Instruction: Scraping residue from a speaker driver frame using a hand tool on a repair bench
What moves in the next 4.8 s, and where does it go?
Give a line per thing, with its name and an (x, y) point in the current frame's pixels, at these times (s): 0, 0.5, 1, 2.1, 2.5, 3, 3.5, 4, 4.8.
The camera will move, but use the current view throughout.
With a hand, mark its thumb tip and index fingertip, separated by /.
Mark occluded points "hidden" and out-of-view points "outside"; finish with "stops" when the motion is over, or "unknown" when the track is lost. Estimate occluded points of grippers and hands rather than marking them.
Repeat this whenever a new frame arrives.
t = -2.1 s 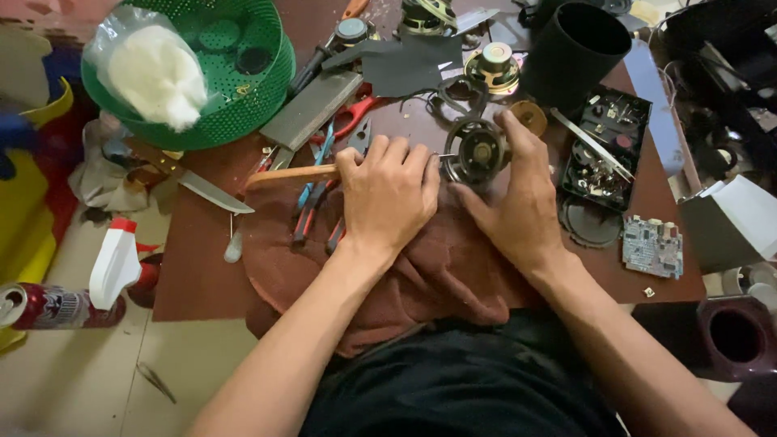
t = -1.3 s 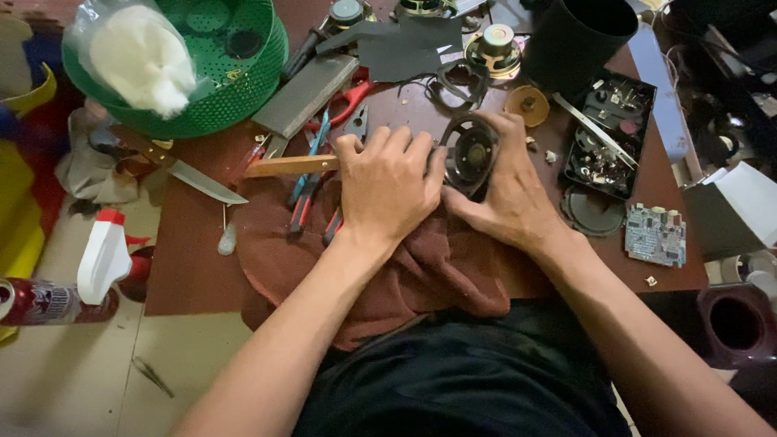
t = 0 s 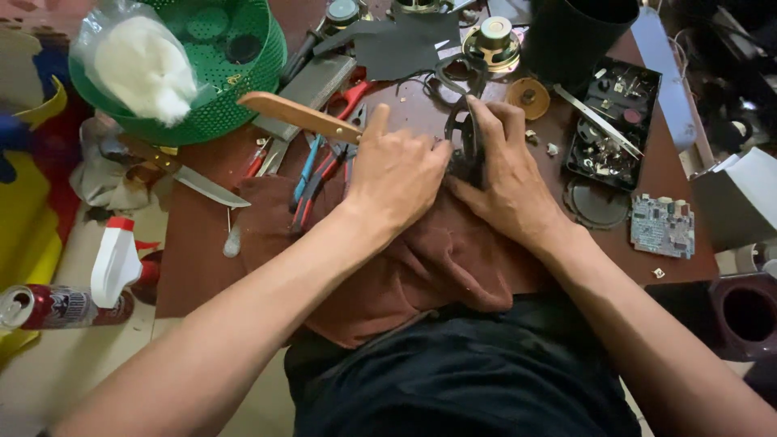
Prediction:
wooden-handled knife: (344, 131) (347, 127) (339, 134) (349, 122) (354, 137) (343, 146) (339, 150) (345, 147) (343, 154)
left hand: (434, 159)/(438, 159) (434, 154)/(439, 153) (427, 145)/(427, 151) (433, 153)/(438, 153) (441, 147)/(441, 146) (427, 149)/(434, 152) (423, 150)/(427, 151) (429, 138)/(432, 143) (428, 142)/(430, 145)

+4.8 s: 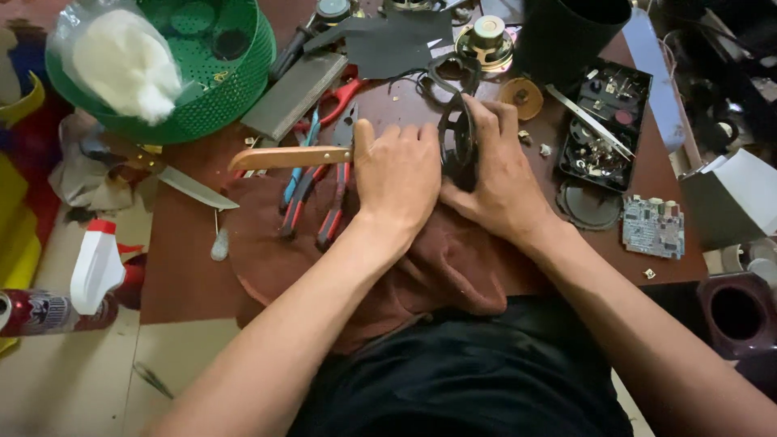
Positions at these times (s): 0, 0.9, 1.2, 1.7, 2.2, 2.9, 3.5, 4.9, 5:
wooden-handled knife: (338, 155) (344, 133) (340, 132) (339, 146) (328, 191) (315, 217) (339, 204) (317, 229) (320, 228)
left hand: (424, 144)/(426, 146) (430, 150)/(433, 156) (423, 148)/(426, 151) (431, 157)/(435, 160) (424, 178)/(424, 175) (390, 155)/(388, 152) (438, 148)/(430, 153) (447, 157)/(433, 158) (439, 152)/(436, 145)
right hand: (445, 183)/(464, 89) (444, 183)/(461, 89) (451, 186)/(463, 94) (451, 184)/(470, 95) (450, 182)/(484, 108) (449, 176)/(487, 99) stops

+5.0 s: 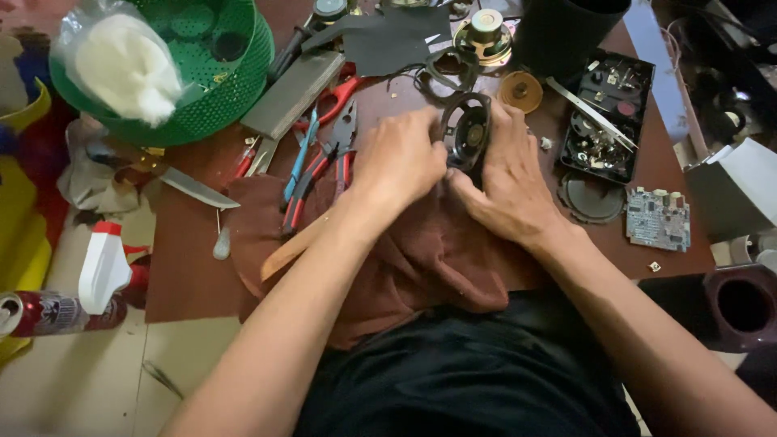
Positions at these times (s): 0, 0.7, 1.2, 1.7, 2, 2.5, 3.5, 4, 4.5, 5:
wooden-handled knife: (319, 226) (394, 137) hidden hidden hidden hidden (386, 144) (322, 181) (324, 125) (320, 111)
left hand: (437, 146)/(434, 140) (439, 167)/(443, 163) (421, 144)/(427, 141) (431, 129)/(425, 131) (431, 148)/(422, 154) (430, 137)/(419, 140) (386, 158)/(355, 166) (385, 144)/(395, 137) (407, 133)/(408, 138) (430, 135)/(398, 161)
right hand: (450, 178)/(480, 93) (454, 184)/(473, 102) (438, 182)/(467, 98) (443, 177)/(468, 101) (451, 177)/(468, 103) (444, 176)/(466, 103) (430, 162)/(475, 102) (436, 158)/(471, 98) stops

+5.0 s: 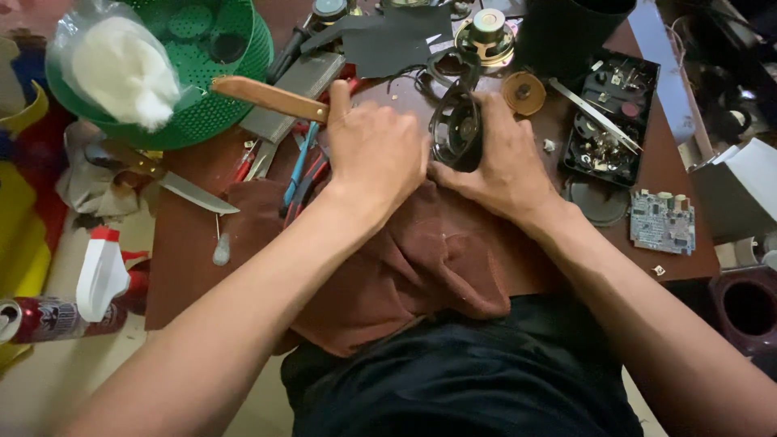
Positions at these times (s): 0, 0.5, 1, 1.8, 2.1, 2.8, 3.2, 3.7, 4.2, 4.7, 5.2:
wooden-handled knife: (318, 112) (336, 91) (335, 104) (331, 117) (330, 111) (347, 102) (333, 123) (339, 112) (332, 133) (334, 118) (338, 116)
left hand: (430, 136)/(397, 163) (410, 132)/(412, 158) (410, 132)/(411, 162) (419, 143)/(417, 140) (417, 142)/(416, 143) (429, 138)/(425, 148) (423, 137)/(422, 140) (422, 139)/(417, 164) (433, 141)/(424, 139) (420, 143)/(417, 146) (429, 145)/(424, 145)

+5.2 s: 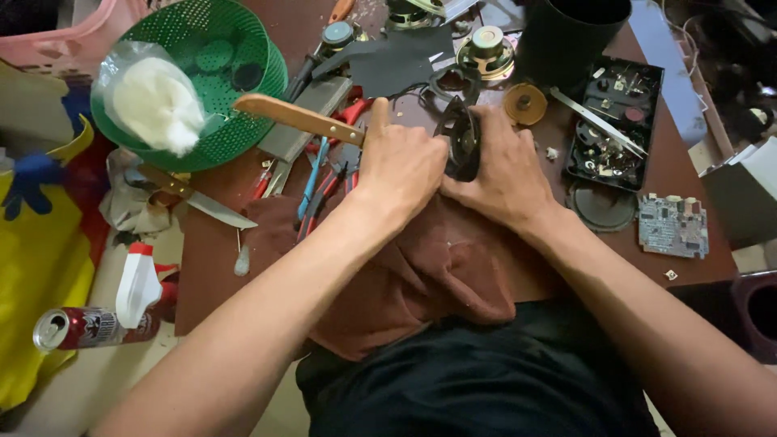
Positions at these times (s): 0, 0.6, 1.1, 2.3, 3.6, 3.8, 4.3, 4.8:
wooden-handled knife: (346, 134) (346, 128) (332, 156) (337, 134) (332, 177) (325, 155) (338, 129) (361, 93)
left hand: (433, 157)/(429, 158) (433, 153)/(429, 161) (415, 163)/(422, 162) (431, 163)/(427, 165) (417, 167)/(421, 165) (412, 160)/(412, 160) (424, 151)/(431, 151) (426, 146)/(427, 159)

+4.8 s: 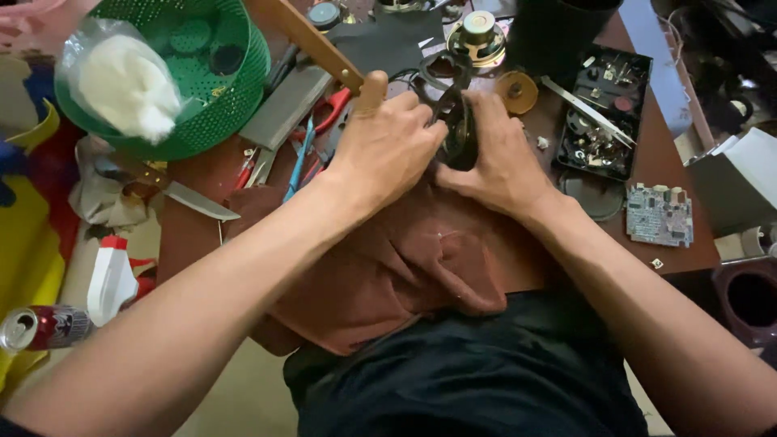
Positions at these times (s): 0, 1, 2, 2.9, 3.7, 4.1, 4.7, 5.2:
wooden-handled knife: (350, 76) (349, 80) (333, 103) (319, 129) (323, 142) (323, 143) (310, 154) (332, 166)
left hand: (417, 133)/(418, 147) (424, 138)/(429, 140) (415, 142)/(422, 143) (411, 149)/(416, 146) (417, 158)/(419, 153) (415, 151)/(422, 144) (414, 157)/(409, 154) (426, 160)/(429, 135)
right hand: (440, 170)/(458, 97) (431, 170)/(455, 99) (429, 171)/(456, 94) (431, 170)/(455, 96) (432, 175)/(453, 95) (431, 174)/(453, 95) (422, 181)/(451, 94) (440, 151)/(437, 114)

